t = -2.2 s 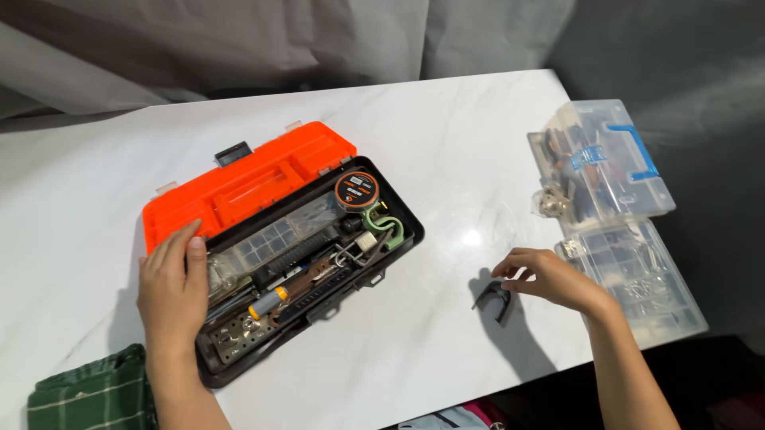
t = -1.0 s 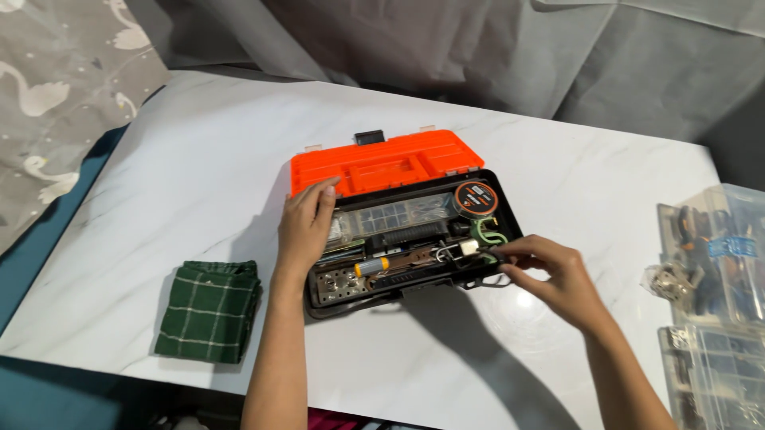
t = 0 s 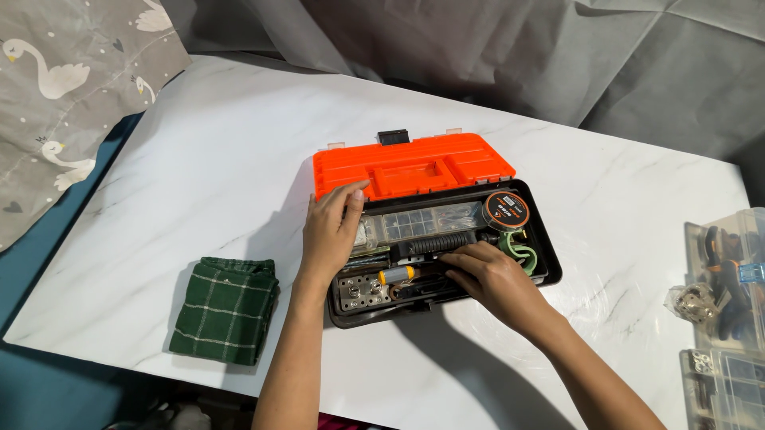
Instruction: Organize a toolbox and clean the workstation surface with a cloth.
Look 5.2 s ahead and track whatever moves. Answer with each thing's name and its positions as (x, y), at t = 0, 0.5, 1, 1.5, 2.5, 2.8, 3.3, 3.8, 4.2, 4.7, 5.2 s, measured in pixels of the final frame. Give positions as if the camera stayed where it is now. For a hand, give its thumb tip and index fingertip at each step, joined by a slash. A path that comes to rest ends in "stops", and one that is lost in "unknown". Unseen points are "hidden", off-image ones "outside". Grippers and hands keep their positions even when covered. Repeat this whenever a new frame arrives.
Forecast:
small clear bag of metal parts: (691, 303) (691, 303) (691, 303) (699, 290) (581, 298) (558, 293) (526, 275) (484, 254) (485, 252) (470, 261) (432, 276)
left hand: (361, 192)/(366, 185) (365, 197)/(367, 188) (533, 258)/(539, 224) (559, 264)/(564, 235) (397, 199)/(398, 175) (336, 214)/(344, 193) (336, 217)/(342, 198) (326, 216)/(343, 200) (335, 216)/(344, 200) stops
right hand: (452, 275)/(446, 257) (472, 279)/(460, 260) (594, 287)/(587, 272) (687, 309)/(708, 281) (575, 313)/(579, 282) (557, 303)/(567, 276) (527, 291)/(523, 257) (488, 269)/(473, 236) (488, 266)/(476, 233) (482, 279)/(467, 252) (453, 289)/(444, 273)

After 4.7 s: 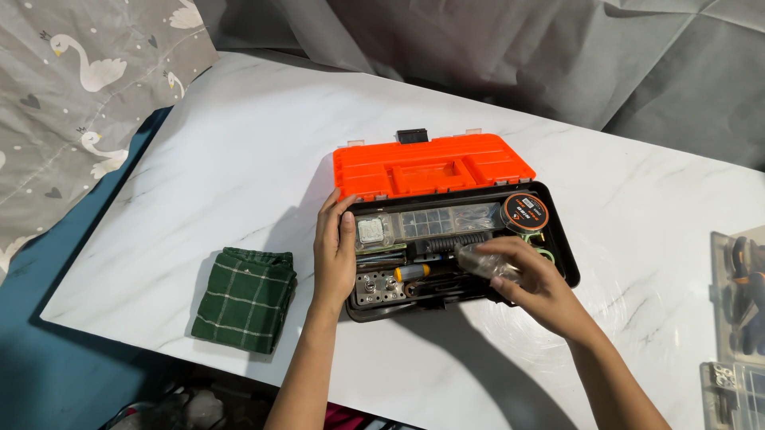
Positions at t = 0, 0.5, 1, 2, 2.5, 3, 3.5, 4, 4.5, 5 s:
orange and black toolbox: (449, 229) (448, 230) (447, 235) (444, 232) (447, 222) (458, 220) (457, 223) (463, 255) (464, 258) (462, 262)
small clear bag of metal parts: (483, 263) (444, 276) (444, 275) (452, 284) stops
left hand: (347, 212)/(358, 200) (348, 214)/(358, 201) (345, 215)/(352, 200) (334, 196)/(344, 196) (368, 191)/(357, 170) (377, 193)/(361, 156) (375, 197)/(360, 166) (323, 191)/(359, 171) (351, 220)/(350, 184) (347, 227)/(345, 191)
right hand: (494, 281)/(480, 253) (464, 290)/(456, 274) (463, 293)/(453, 275) (525, 176)/(511, 192) (529, 194)/(521, 191) (534, 203)/(542, 168) (534, 205)/(539, 176) (607, 218)/(570, 182) (595, 247)/(578, 212) (588, 276)/(574, 231)

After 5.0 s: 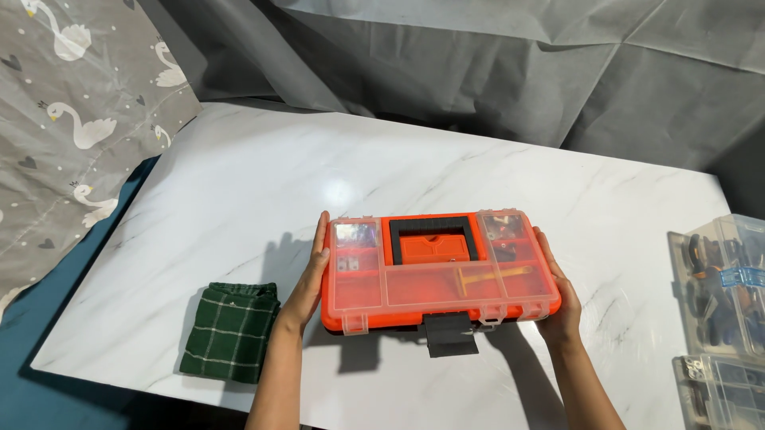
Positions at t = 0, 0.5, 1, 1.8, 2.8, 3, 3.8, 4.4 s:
orange and black toolbox: (438, 272) (436, 269) (437, 269) (434, 264) (439, 247) stops
small clear bag of metal parts: (426, 292) (426, 292) (426, 292) (426, 292) (372, 286) (357, 291) (361, 304) (361, 291)
left hand: (325, 247)/(324, 215) (358, 263)/(324, 222) (361, 268)/(330, 220) (323, 248)/(309, 203) (382, 293)/(385, 278) (355, 297)/(360, 283) (355, 307)/(363, 297) (354, 289)/(363, 283)
right hand: (553, 274)/(538, 234) (541, 267)/(534, 232) (544, 271)/(528, 244) (622, 194)/(568, 186) (573, 195)/(559, 168) (572, 195)/(557, 167) (576, 197)/(562, 172) (576, 198)/(563, 175)

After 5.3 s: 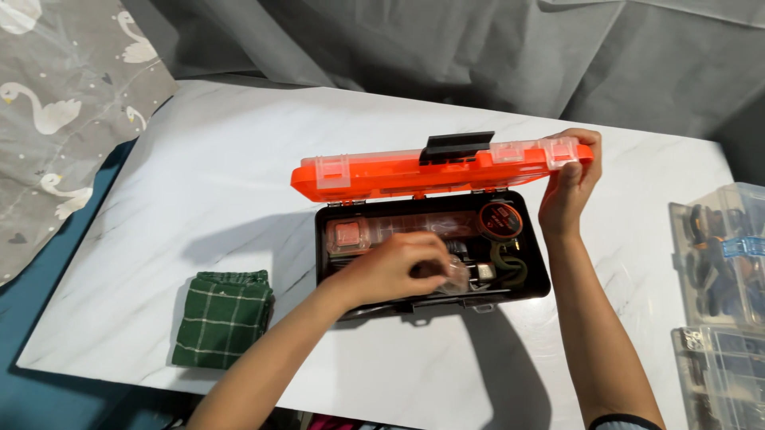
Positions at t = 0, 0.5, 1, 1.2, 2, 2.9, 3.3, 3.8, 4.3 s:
orange and black toolbox: (433, 227) (430, 229) (431, 226) (431, 225) (431, 226) (424, 247) (429, 247) (427, 250) (425, 253)
small clear bag of metal parts: (449, 276) (494, 281) (488, 273) (487, 274) (491, 280) (480, 271) hidden hidden hidden
left hand: (441, 282)/(445, 273) (488, 297)/(501, 275) (479, 275)/(494, 259) (478, 276)/(494, 260) (481, 290)/(499, 276) (368, 250)/(363, 207) (372, 307)/(382, 272) (394, 314)/(404, 279) (387, 303)/(404, 282)
right hand: (578, 169)/(563, 140) (570, 173)/(555, 144) (568, 174)/(554, 146) (567, 173)/(553, 146) (568, 173)/(552, 146) (555, 228)/(543, 185) (521, 298)/(535, 252) (504, 306)/(517, 266) (502, 300)/(516, 270)

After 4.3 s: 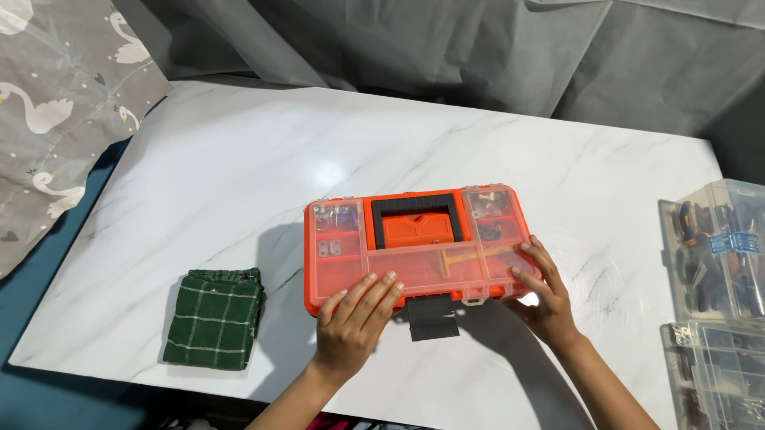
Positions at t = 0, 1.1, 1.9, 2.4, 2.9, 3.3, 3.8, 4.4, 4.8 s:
orange and black toolbox: (418, 253) (414, 246) (417, 231) stops
small clear bag of metal parts: hidden (470, 267) (516, 236) (487, 264) (487, 261) (516, 256) (502, 263) (483, 272) (470, 279)
left hand: (380, 304)/(398, 283) (389, 215)/(390, 183) (395, 171)/(390, 149) (397, 172)/(392, 149) (398, 175)/(394, 153) stops
right hand: (496, 299)/(510, 270) (508, 260)/(506, 248) (549, 218)/(510, 217) (490, 268)/(480, 255) (494, 272)/(485, 249) (511, 257)/(516, 260) (491, 284)/(483, 267) (464, 288)/(460, 271) (484, 278)/(469, 266)

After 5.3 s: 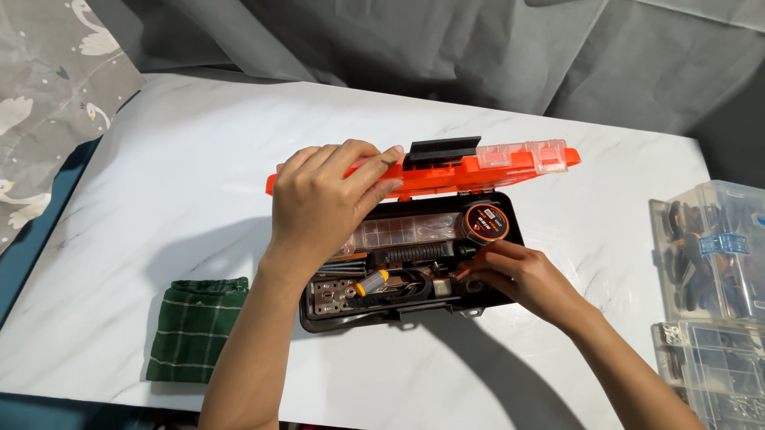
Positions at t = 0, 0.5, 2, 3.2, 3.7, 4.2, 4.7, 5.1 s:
orange and black toolbox: (414, 235) (412, 244) (415, 255) (420, 250) stops
left hand: (399, 183)/(394, 156) (399, 192)/(397, 165) (396, 316)/(407, 286) (405, 314)/(409, 283) (402, 306)/(409, 288) (391, 317)/(408, 293) (390, 317)/(410, 289) (383, 310)/(405, 286)
right hand: (479, 282)/(472, 269) (475, 280)/(475, 268) (520, 271)/(504, 259) (435, 307)/(438, 273) (433, 309)/(438, 279) (450, 311)/(447, 286) (453, 308)/(439, 292) (453, 304)/(437, 294)

